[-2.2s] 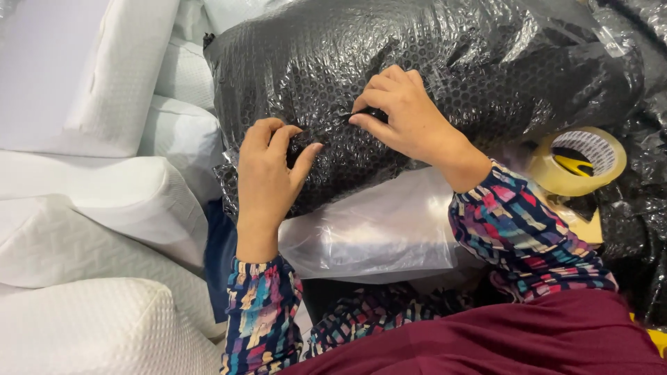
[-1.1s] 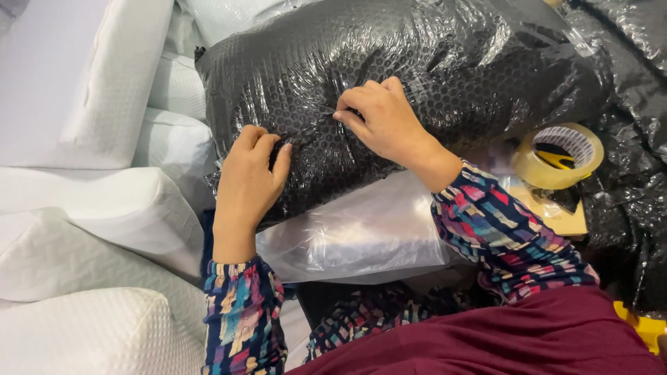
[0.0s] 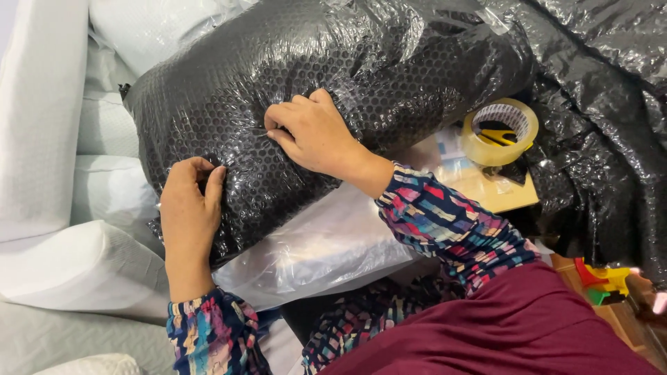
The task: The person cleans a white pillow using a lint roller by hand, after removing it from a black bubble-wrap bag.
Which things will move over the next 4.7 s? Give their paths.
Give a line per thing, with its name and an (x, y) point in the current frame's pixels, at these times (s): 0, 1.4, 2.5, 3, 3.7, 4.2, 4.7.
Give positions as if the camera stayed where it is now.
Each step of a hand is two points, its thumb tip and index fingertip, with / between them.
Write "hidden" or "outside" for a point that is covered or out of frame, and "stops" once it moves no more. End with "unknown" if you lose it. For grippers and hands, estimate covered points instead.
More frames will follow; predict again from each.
small piece of clear tape: hidden hidden hidden (498, 179) (442, 175) (265, 162) (256, 162)
left hand: (219, 166)/(208, 169) (297, 180)/(267, 141) (302, 178)/(262, 142) (301, 178)/(262, 142) (289, 174)/(261, 142) (262, 171)/(267, 158) (252, 168)/(266, 173)
right hand: (269, 132)/(271, 130) (458, 50)/(456, 37) (505, 187)/(533, 189) (509, 187)/(511, 193) (451, 171)/(439, 177) (268, 146)/(266, 155) (263, 153)/(247, 149)

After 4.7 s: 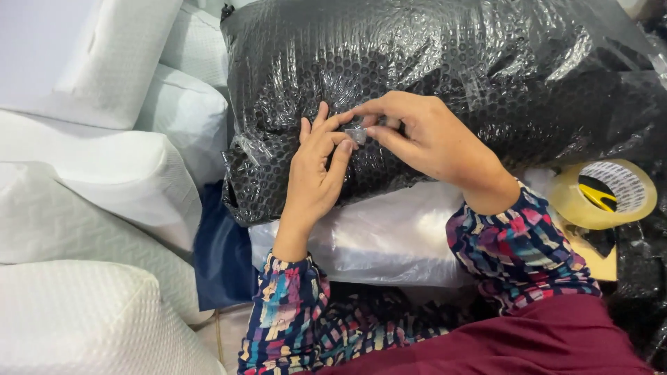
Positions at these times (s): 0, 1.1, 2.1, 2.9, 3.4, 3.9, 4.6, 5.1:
small piece of clear tape: (356, 135) (353, 132) (357, 132) (347, 136) (352, 137) (359, 132) (393, 87) (376, 97)
left hand: (350, 140)/(357, 150) (356, 143)/(356, 144) (348, 142)/(352, 148) (347, 139)/(350, 144) (348, 139)/(351, 144) (350, 141)/(352, 146) (349, 135)/(342, 110) (348, 134)/(344, 121)
right hand: (371, 128)/(354, 118) (369, 138)/(358, 128) (369, 120)/(358, 114) (359, 140)/(354, 108) (355, 143)/(349, 128) (377, 133)/(367, 114) (403, 81)/(403, 67) (387, 94)/(384, 103)

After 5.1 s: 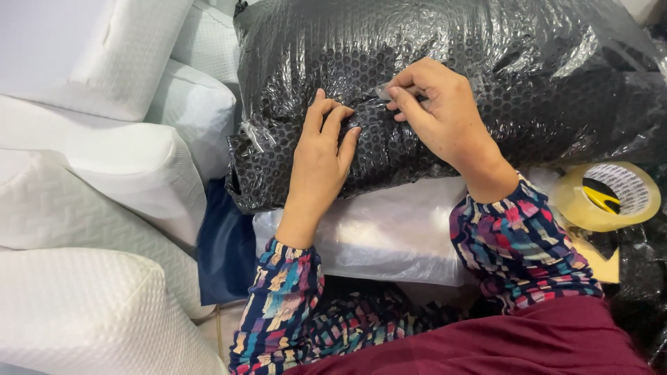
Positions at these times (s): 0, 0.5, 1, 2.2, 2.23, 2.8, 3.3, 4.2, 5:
black bubble-wrapped package: (448, 85) (446, 85) (444, 86) (446, 90) (447, 90) (445, 88) (446, 91) (454, 98) (448, 91)
small piece of clear tape: (384, 92) (357, 122) (360, 125) (368, 131) (369, 130) (360, 89) (364, 104) (368, 110) (368, 110)
left hand: (355, 129)/(351, 115) (374, 143)/(350, 123) (353, 129)/(352, 130) (360, 139)/(359, 144) (359, 137)/(359, 143) (354, 137)/(356, 135) (356, 135)/(361, 114) (345, 116)/(314, 86) (219, 98)/(242, 96)
right hand: (395, 90)/(391, 98) (369, 110)/(369, 112) (369, 122)/(365, 121) (385, 119)/(381, 123) (384, 119)/(380, 123) (373, 83)/(381, 101) (376, 119)/(376, 120) (509, 85)/(537, 43) outside

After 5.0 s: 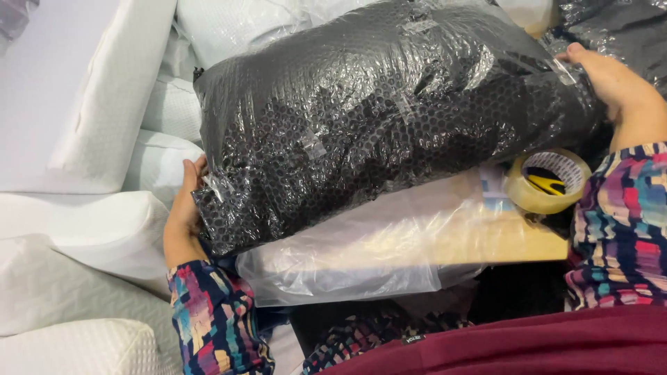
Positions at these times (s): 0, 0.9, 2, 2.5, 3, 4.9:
left hand: (179, 157)/(205, 150) (326, 176)/(309, 145) (325, 187)/(305, 153) (325, 190)/(302, 152) (257, 195)/(237, 169) (151, 155)/(158, 137)
right hand: (574, 46)/(578, 55) (320, 146)/(316, 135) (320, 149)/(309, 136) (323, 167)/(314, 137) (423, 180)/(421, 122) unknown

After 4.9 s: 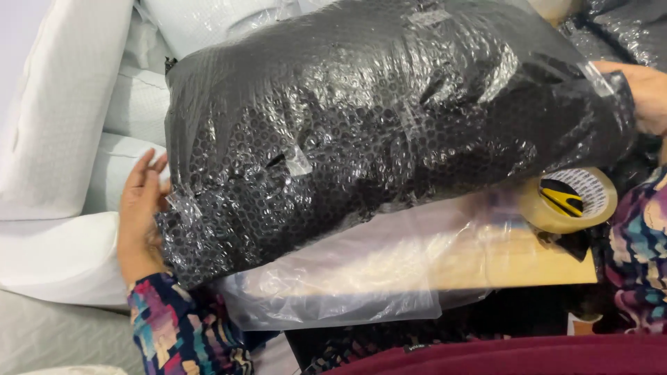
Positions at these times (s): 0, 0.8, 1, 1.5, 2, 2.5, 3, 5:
black bubble-wrapped package: (386, 125) (386, 118) (384, 108) (382, 112) (381, 120) (382, 129) (382, 125) outside
left hand: (118, 162)/(129, 140) (385, 212)/(367, 126) (370, 200)/(371, 123) (387, 192)/(412, 122) (400, 188)/(418, 119) (390, 178)/(413, 151) (388, 180)/(415, 171) outside

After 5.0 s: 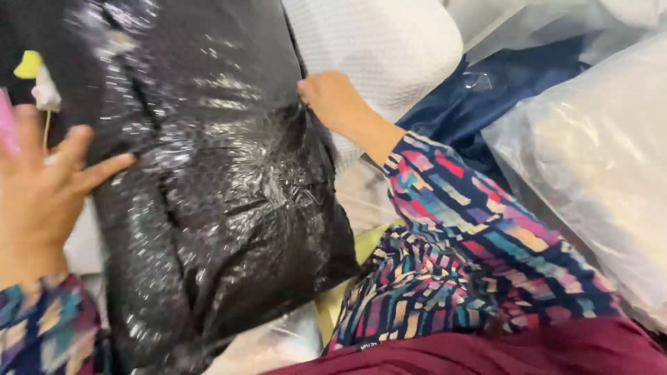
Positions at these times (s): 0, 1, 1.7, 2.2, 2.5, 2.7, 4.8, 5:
black bubble-wrapped package: (203, 172) (207, 122) (207, 122) (207, 122) (207, 122) (207, 122) hidden hidden
left hand: (77, 178)/(104, 159) (268, 155)/(273, 109) (609, 102)/outside (562, 77)/(617, 17) (573, 83)/(616, 27) (589, 22)/outside unknown
right hand: (318, 95)/(309, 97) (362, 187)/(342, 165) (619, 102)/(614, 95) (567, 66)/(557, 61) (574, 70)/(568, 68) (600, 17)/(609, 0) outside outside

